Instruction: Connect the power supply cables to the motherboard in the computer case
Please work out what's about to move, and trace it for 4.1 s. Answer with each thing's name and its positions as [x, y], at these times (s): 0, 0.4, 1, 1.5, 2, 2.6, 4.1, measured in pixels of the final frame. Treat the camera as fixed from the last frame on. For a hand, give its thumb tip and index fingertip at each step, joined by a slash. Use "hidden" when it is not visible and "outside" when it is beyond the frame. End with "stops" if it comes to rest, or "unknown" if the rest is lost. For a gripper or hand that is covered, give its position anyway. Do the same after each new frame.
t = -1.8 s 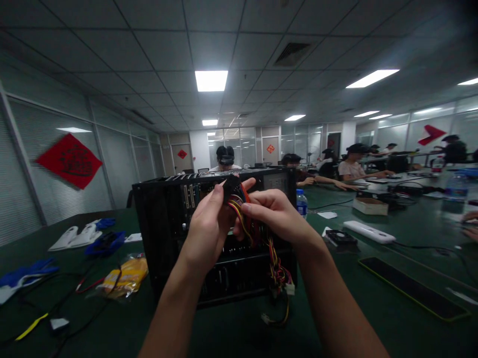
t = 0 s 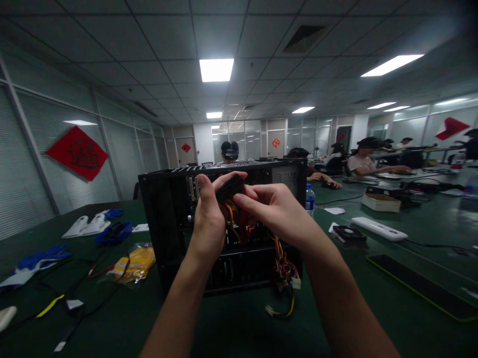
multicolored power cable bundle with black 24-pin connector: [232, 199] [225, 195] [223, 194] [221, 197] [229, 191] [234, 191] [230, 203]
left hand: [198, 171]/[244, 176] [182, 175]/[224, 171] [197, 175]/[220, 171] [190, 177]/[219, 172] [190, 180]/[226, 172] [203, 182]/[233, 170] [189, 176]/[202, 159]
right hand: [233, 199]/[251, 215] [226, 192]/[228, 208] [223, 193]/[222, 205] [223, 193]/[223, 208] [218, 198]/[218, 199] [224, 198]/[224, 199] [229, 190]/[233, 197]

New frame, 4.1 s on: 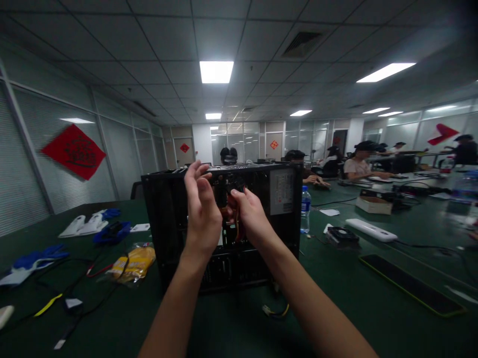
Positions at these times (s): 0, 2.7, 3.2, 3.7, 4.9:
multicolored power cable bundle with black 24-pin connector: [230, 204] [229, 234] [231, 233] stops
left hand: [194, 178]/[204, 162] [218, 236]/[217, 239] [231, 240]/[228, 239] unknown
right hand: [229, 191]/[233, 198] [222, 216]/[224, 218] [225, 218]/[227, 221] [231, 216]/[230, 220] [230, 218]/[230, 222]

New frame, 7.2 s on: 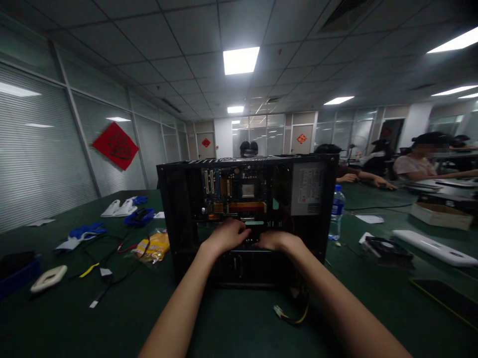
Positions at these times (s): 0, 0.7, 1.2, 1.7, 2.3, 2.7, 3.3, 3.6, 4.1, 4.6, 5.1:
multicolored power cable bundle with black 24-pin connector: [250, 238] [247, 223] [254, 230] [257, 224] [235, 234] [237, 237] [255, 178] [252, 191] [248, 191] [251, 191] [255, 188]
left hand: [251, 231]/[243, 240] [245, 215]/[245, 226] [253, 235]/[253, 243] [255, 229]/[251, 240] [242, 212]/[234, 233] [242, 207]/[234, 234] [230, 193]/[235, 207] [245, 189]/[252, 206] [246, 192]/[255, 195] [252, 183]/[259, 189] [252, 181]/[261, 189]
right hand: [252, 247]/[259, 250] [247, 220]/[248, 229] [249, 214]/[256, 230] [258, 207]/[257, 217] [229, 244]/[236, 246] [229, 250]/[244, 258] [274, 181]/[277, 208] [254, 187]/[258, 217] [251, 180]/[250, 214] [261, 174]/[247, 209] [260, 180]/[243, 206]

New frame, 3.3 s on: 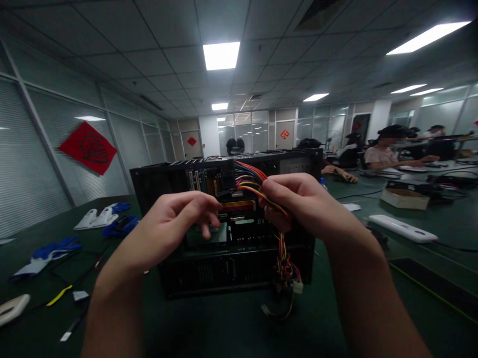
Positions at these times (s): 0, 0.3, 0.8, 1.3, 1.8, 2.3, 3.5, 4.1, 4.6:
multicolored power cable bundle with black 24-pin connector: [240, 179] [238, 195] [234, 194] [237, 194] [240, 191] [244, 190] stops
left hand: [213, 199]/[220, 212] [230, 193]/[239, 210] [231, 196]/[241, 198] [237, 186]/[246, 191] [237, 184]/[248, 191] [239, 187]/[254, 194] [243, 185]/[250, 222] stops
right hand: [261, 182]/[266, 211] [240, 191]/[246, 223] [236, 183]/[237, 220] [246, 176]/[234, 214] [246, 182]/[230, 211] [256, 176]/[229, 203] [259, 172]/[248, 213] stops

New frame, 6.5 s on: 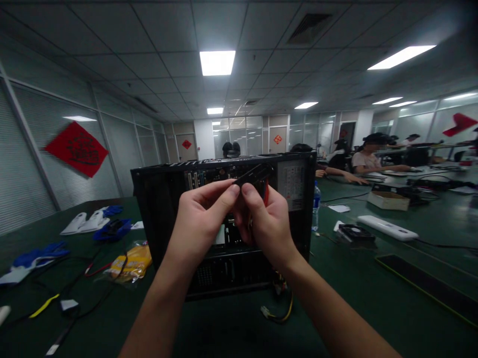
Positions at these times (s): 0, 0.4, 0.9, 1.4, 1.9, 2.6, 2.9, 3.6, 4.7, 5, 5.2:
multicolored power cable bundle with black 24-pin connector: [252, 185] [252, 186] [232, 191] [238, 203] [235, 219] [232, 222] [235, 220] [236, 227] stops
left hand: [244, 189]/[245, 185] [241, 188]/[242, 193] [223, 182]/[219, 183] [236, 192]/[235, 193] [232, 208]/[234, 214] [233, 212]/[235, 219] [236, 215]/[237, 219] [232, 229]/[232, 238] [232, 228]/[232, 235] stops
right hand: [245, 184]/[242, 204] [242, 187]/[239, 206] [248, 185]/[244, 178] [242, 196]/[241, 193] [238, 214]/[238, 215] [238, 210]/[235, 212] [241, 211]/[236, 212] [243, 217]/[243, 210] [243, 219]/[243, 218] stops

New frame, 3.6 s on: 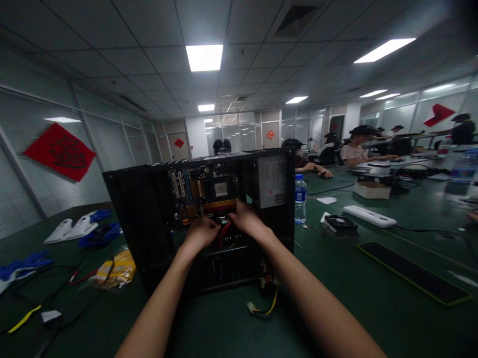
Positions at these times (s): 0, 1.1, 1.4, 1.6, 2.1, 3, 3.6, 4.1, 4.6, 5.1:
right hand: [230, 215]/[230, 209] [231, 217]/[231, 216] [231, 217]/[231, 216] [230, 217]/[231, 216] [227, 220]/[225, 217] [224, 215]/[224, 217] [227, 226]/[228, 228] [223, 234]/[222, 238] [221, 236]/[218, 239] [222, 238]/[219, 242]

